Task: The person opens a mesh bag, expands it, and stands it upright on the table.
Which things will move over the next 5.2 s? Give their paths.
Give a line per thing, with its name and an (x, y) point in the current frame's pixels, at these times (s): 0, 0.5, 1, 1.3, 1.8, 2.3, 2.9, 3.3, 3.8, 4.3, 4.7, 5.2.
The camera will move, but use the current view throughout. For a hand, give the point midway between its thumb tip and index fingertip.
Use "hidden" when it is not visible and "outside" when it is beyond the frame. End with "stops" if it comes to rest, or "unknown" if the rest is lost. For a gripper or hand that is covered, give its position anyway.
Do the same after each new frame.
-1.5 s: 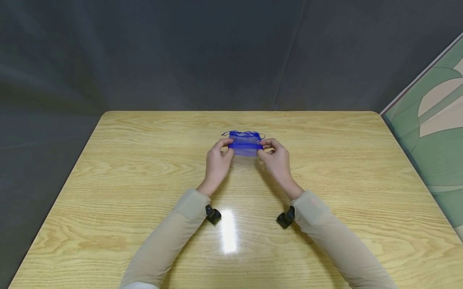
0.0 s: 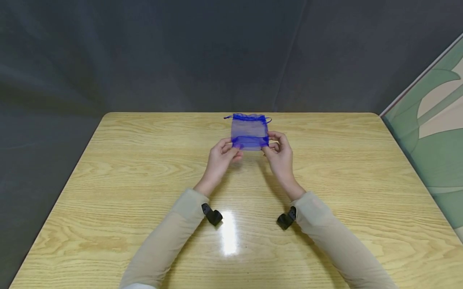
blue mesh drawstring bag: (250, 132) (244, 132) (242, 130) (245, 130) (246, 134) (240, 145) (242, 146) (245, 144) (249, 145) stops
left hand: (243, 144) (239, 142) (240, 143) (244, 146) (243, 147) (248, 153) (246, 155) (245, 151) stops
right hand: (270, 139) (264, 143) (253, 152) (260, 148) (260, 153) (263, 150) (259, 149) (261, 149) (263, 150) stops

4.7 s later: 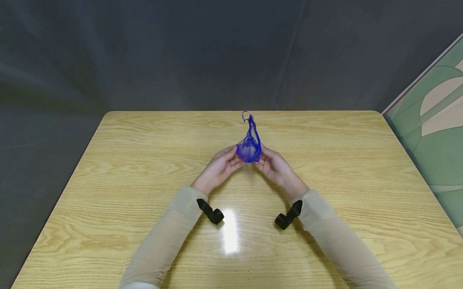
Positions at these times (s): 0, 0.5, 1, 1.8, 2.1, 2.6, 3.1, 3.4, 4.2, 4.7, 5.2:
right hand: (263, 146) (265, 145) (263, 147) (264, 147) (268, 139) (267, 136) (271, 136) (272, 135) (274, 137) stops

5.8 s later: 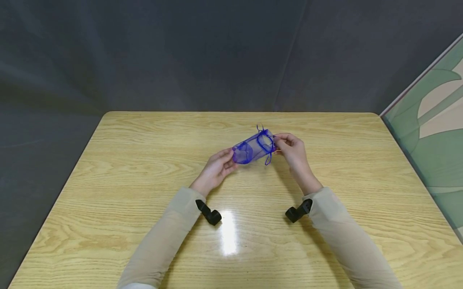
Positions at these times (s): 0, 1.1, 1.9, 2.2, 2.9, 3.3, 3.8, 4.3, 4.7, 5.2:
right hand: (279, 138) (259, 155) (260, 152) stops

